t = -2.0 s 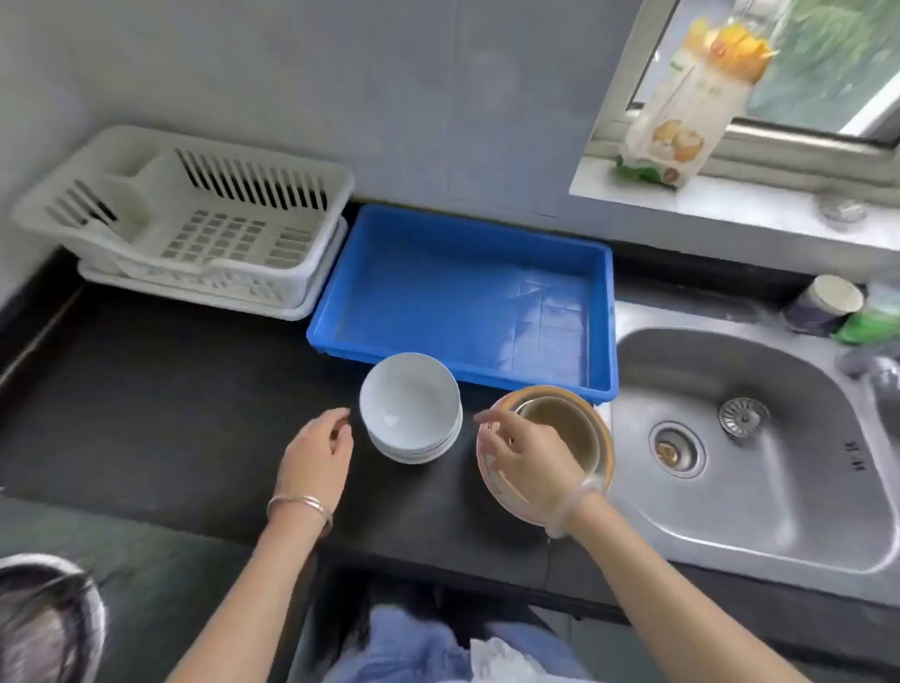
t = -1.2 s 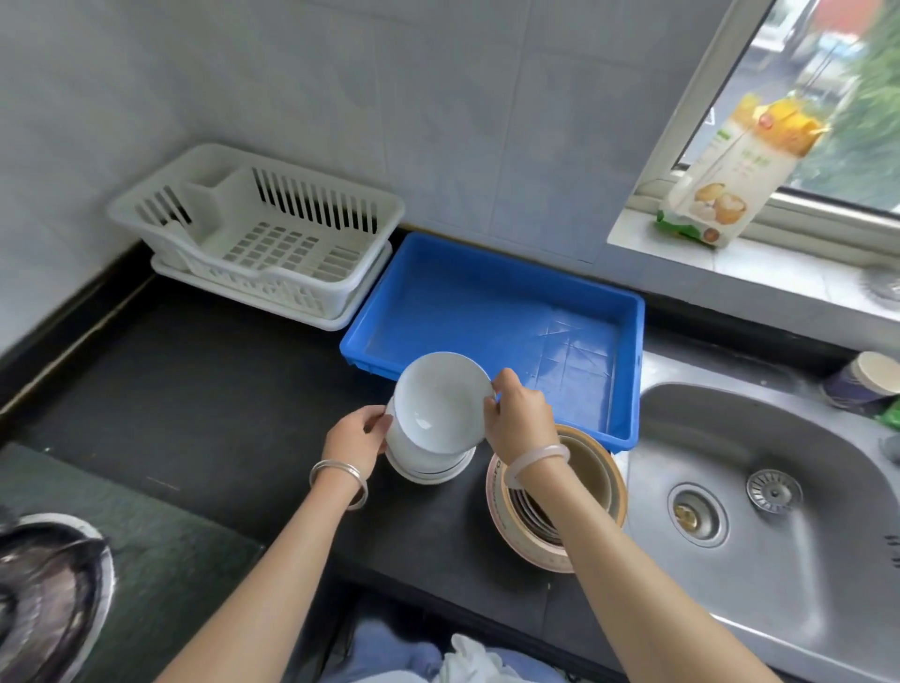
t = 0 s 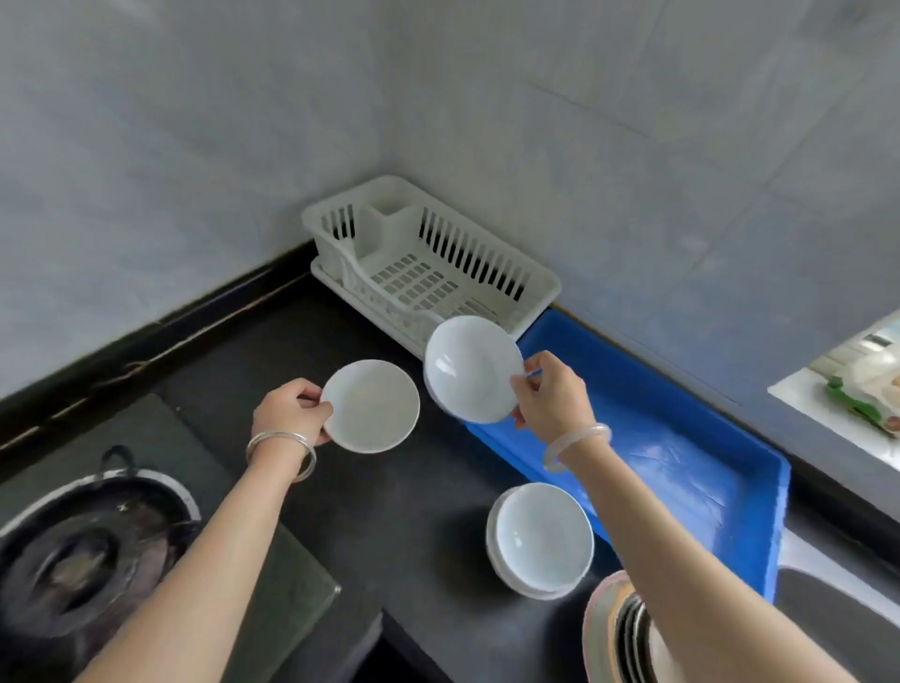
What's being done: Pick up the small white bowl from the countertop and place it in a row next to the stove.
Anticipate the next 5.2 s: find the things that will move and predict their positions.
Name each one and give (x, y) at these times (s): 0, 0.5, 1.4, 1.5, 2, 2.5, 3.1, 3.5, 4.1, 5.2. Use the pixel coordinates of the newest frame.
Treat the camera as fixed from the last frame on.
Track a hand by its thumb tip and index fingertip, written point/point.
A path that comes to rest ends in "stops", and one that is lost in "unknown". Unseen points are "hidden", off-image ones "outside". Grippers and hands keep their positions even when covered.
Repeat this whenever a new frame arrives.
small white bowl: (472, 369) (334, 318) (300, 311) (297, 307) (284, 292) stops
small white bowl: (370, 406) (250, 354) (228, 341) (227, 336) (222, 327) stops
small white bowl: (543, 538) (543, 538) (543, 538) (543, 538) (543, 538) (543, 538) (543, 538) (534, 530) (575, 522) (526, 441)
small white bowl: hidden hidden hidden hidden hidden hidden hidden hidden (531, 546) (435, 449)
left hand: (327, 406)/(330, 397) (218, 374)/(213, 367) (212, 362)/(202, 359) (214, 359)/(203, 356) (213, 350)/(201, 346) (213, 352)/(201, 345) (439, 466)/(443, 451) (505, 527)/(503, 488) (504, 514)/(500, 498) (385, 439)/(394, 431)
right hand: (522, 376)/(520, 378) (370, 323)/(369, 325) (320, 326)/(330, 324) (316, 322)/(327, 322) (302, 308)/(313, 307) (307, 296)/(314, 309) (522, 430)/(512, 431) (579, 534)/(588, 538) (628, 526)/(632, 531) (568, 444)/(564, 432)

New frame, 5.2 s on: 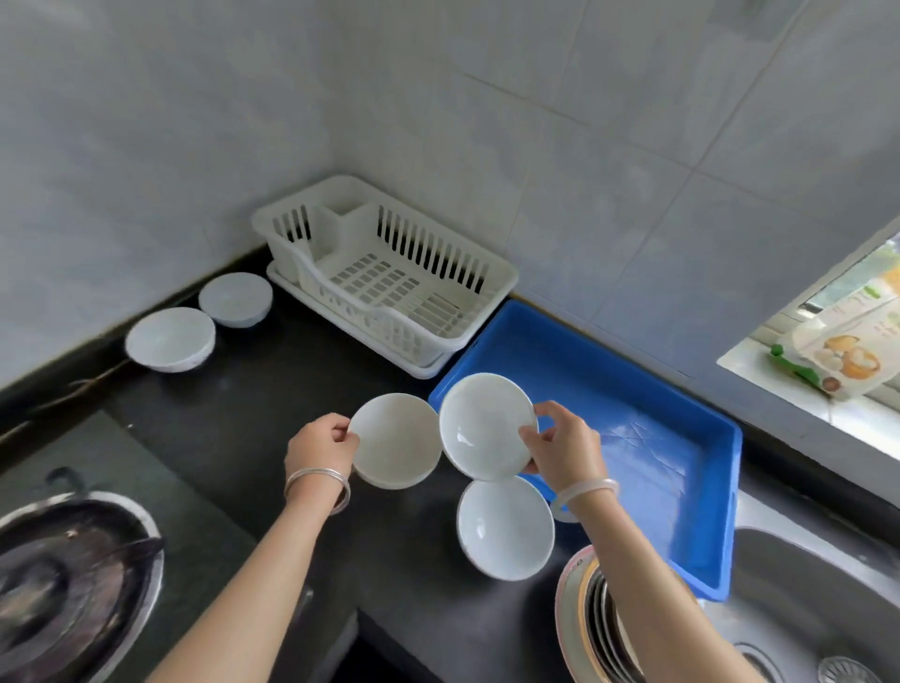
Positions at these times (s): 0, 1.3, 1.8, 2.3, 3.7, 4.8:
small white bowl: (488, 427) (295, 345) (288, 339) (282, 334) stops
small white bowl: (395, 441) (219, 384) stops
small white bowl: (505, 527) hidden hidden hidden (502, 524) (476, 455)
left hand: (348, 437)/(356, 428) (188, 408)/(184, 403) (194, 412)/(186, 402) (193, 412)/(188, 405) (465, 529)/(459, 495) (354, 487)/(342, 457)
right hand: (528, 425)/(523, 414) (328, 356)/(328, 347) (307, 365)/(326, 349) (302, 351)/(319, 345) (546, 515)/(552, 509) (516, 455)/(518, 457)

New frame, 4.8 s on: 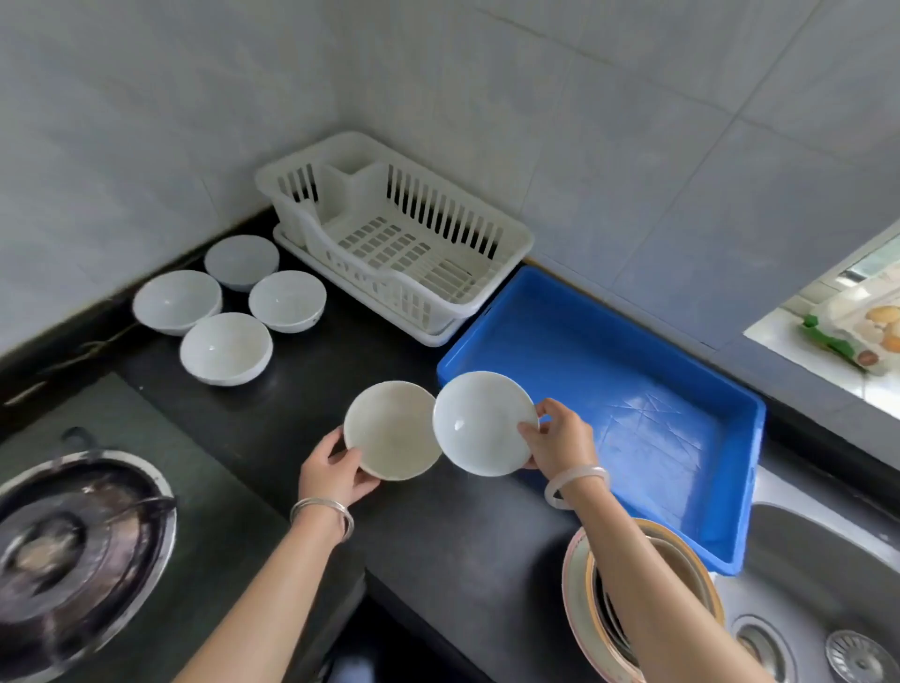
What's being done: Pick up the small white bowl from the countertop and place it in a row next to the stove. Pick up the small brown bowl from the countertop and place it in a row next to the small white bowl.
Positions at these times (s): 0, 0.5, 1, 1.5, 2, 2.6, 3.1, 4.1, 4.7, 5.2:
small white bowl: (485, 424) (369, 367) (359, 356) (349, 349) (344, 343) stops
cream white bowl: (392, 430) (278, 408) (277, 403) stops
small brown bowl: hidden hidden hidden hidden hidden hidden (659, 595) (702, 602) (765, 587) (593, 471)
small brown bowl: hidden hidden hidden hidden hidden hidden hidden (633, 606) (667, 577) (494, 485)
left hand: (362, 453)/(350, 423) (248, 441)/(231, 421) (247, 438)/(231, 419) (250, 433)/(235, 417) (251, 434)/(236, 418) (296, 453)/(272, 440) (595, 541)/(599, 523) (628, 561)/(628, 548) (627, 528)/(629, 536) (447, 472)/(449, 474)
right hand: (527, 424)/(529, 427) (406, 379)/(406, 370) (386, 374)/(390, 361) (373, 370)/(387, 358) (369, 362)/(379, 352) (423, 365)/(416, 364) (686, 554)/(682, 545) (739, 601)/(760, 614) (790, 600)/(797, 593) (619, 479)/(621, 472)

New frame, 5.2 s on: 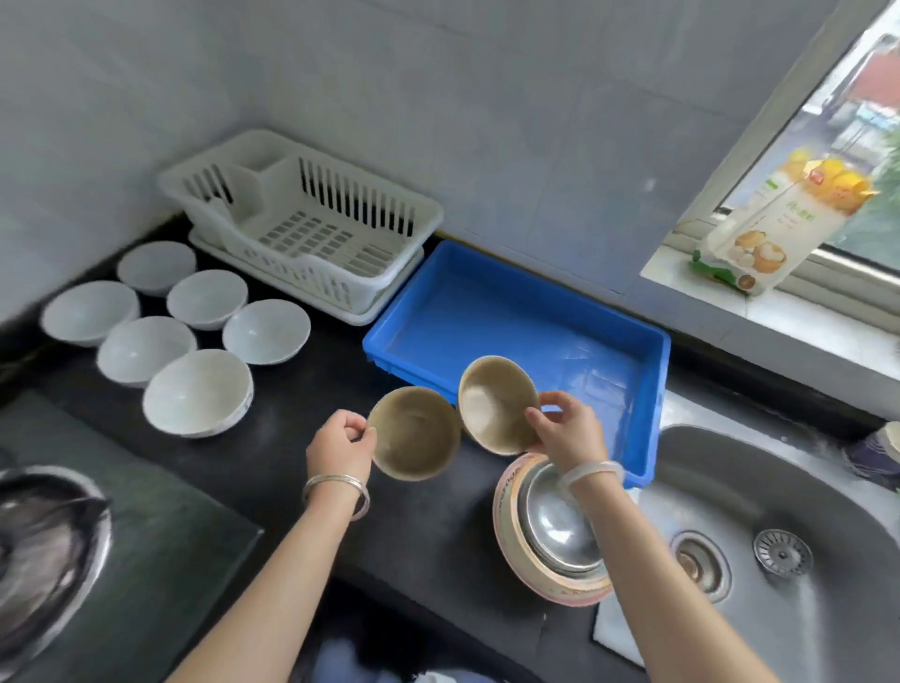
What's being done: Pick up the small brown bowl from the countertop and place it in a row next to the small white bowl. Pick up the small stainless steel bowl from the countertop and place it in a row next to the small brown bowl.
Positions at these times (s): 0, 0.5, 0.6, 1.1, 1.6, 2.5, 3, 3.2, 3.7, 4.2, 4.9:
small brown bowl: (499, 406) (342, 377) (336, 376) (322, 376) stops
small brown bowl: (413, 434) (287, 448) (282, 446) (277, 443) (275, 443) stops
small stainless steel bowl: (560, 518) (560, 518) (560, 518) (560, 518) (560, 518) (560, 518) (574, 516) (603, 511) (622, 524) (636, 503) (440, 425)
small stainless steel bowl: hidden hidden hidden hidden hidden hidden hidden (544, 526) (550, 520) (559, 501) (379, 488)
left hand: (369, 429)/(371, 430) (238, 459)/(243, 455) (233, 458)/(238, 454) (232, 456)/(234, 454) (226, 453)/(227, 450) (529, 469)/(530, 461) (529, 480)/(535, 460) (536, 478)/(536, 462) (541, 486)/(539, 476) (542, 461)/(542, 464) (333, 480)/(330, 482)
right hand: (529, 411)/(530, 405) (381, 382)/(377, 373) (373, 382)/(370, 372) (357, 382)/(360, 372) (353, 374)/(358, 374) (616, 488)/(611, 490) (618, 503)/(624, 503) (640, 511)/(648, 515) (657, 525)/(671, 533) (669, 511)/(681, 515) (476, 421)/(478, 414)

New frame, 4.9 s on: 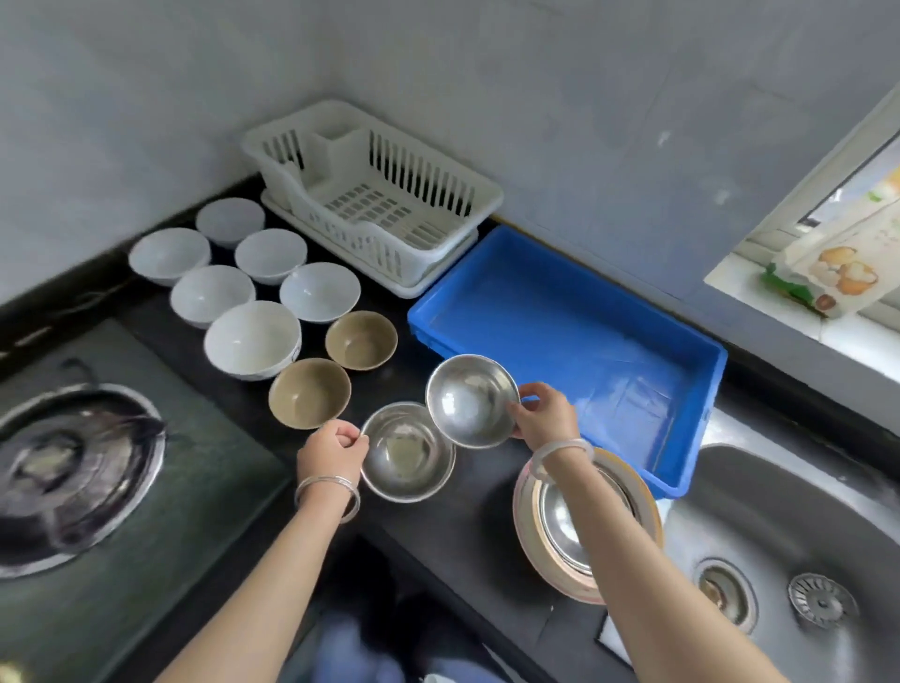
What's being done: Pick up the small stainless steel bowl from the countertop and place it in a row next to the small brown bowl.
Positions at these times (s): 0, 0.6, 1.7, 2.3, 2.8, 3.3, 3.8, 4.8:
small stainless steel bowl: (472, 401) (421, 385) stops
small stainless steel bowl: (406, 452) (371, 449) (362, 445) stops
small stainless steel bowl: (568, 524) (568, 524) (568, 524) (568, 524) (608, 517) (656, 519) (675, 529) (511, 418)
stainless steel bowl: hidden hidden hidden hidden (616, 515) (616, 515) (627, 516) (454, 493)
left hand: (364, 437)/(361, 438) (327, 440)/(326, 441) (347, 428)/(347, 416) (556, 483)/(558, 456) (551, 486)/(553, 466) (551, 484)/(556, 462) (565, 460)/(568, 459) (413, 449)/(420, 448)
right hand: (509, 404)/(512, 397) (453, 391)/(455, 387) (517, 409)/(513, 404) (611, 526)/(647, 513) (655, 525)/(655, 520) (699, 538)/(692, 544) (716, 546)/(705, 549) (547, 409)/(542, 403)

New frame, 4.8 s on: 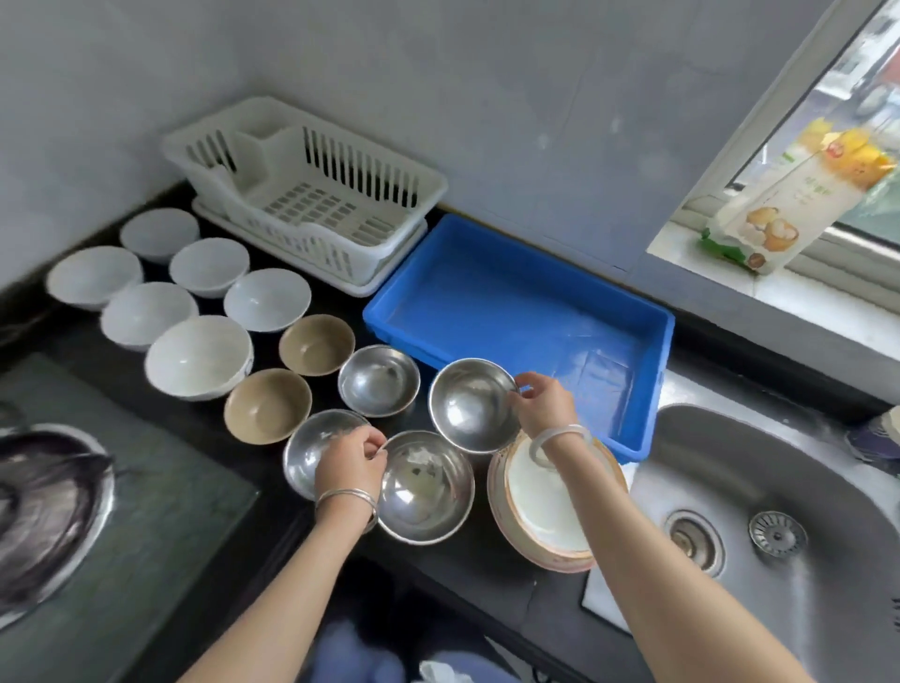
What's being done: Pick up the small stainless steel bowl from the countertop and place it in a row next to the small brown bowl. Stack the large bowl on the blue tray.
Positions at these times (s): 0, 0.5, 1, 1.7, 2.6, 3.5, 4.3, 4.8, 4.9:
small stainless steel bowl: (475, 406) (453, 418) stops
stainless steel bowl: (423, 487) (416, 502) (419, 500) (420, 502) (398, 490) stops
large orange-rimmed bowl: (554, 496) (554, 496) (554, 496) (554, 496) (552, 490) (692, 594) (670, 617) (677, 623) (677, 623)
large pink-rimmed bowl with elephant print: (516, 535) (516, 535) (516, 535) (516, 535) (516, 535) (516, 535) (516, 535) (533, 497) (531, 496)
left hand: (381, 449)/(388, 447) (390, 456)/(398, 458) (389, 451)/(406, 448) (395, 442)/(412, 435) (498, 450)/(522, 430) (644, 522)/(651, 512) (635, 553)/(637, 541) (528, 471)/(524, 435) (516, 475)/(515, 436)
right hand: (510, 391)/(506, 386) (502, 411)/(491, 417) (504, 413)/(493, 414) (488, 398)/(489, 417) (609, 513)/(602, 518) (775, 648)/(753, 657) (735, 666)/(727, 656) (631, 489)/(632, 485) (607, 476)/(608, 484)

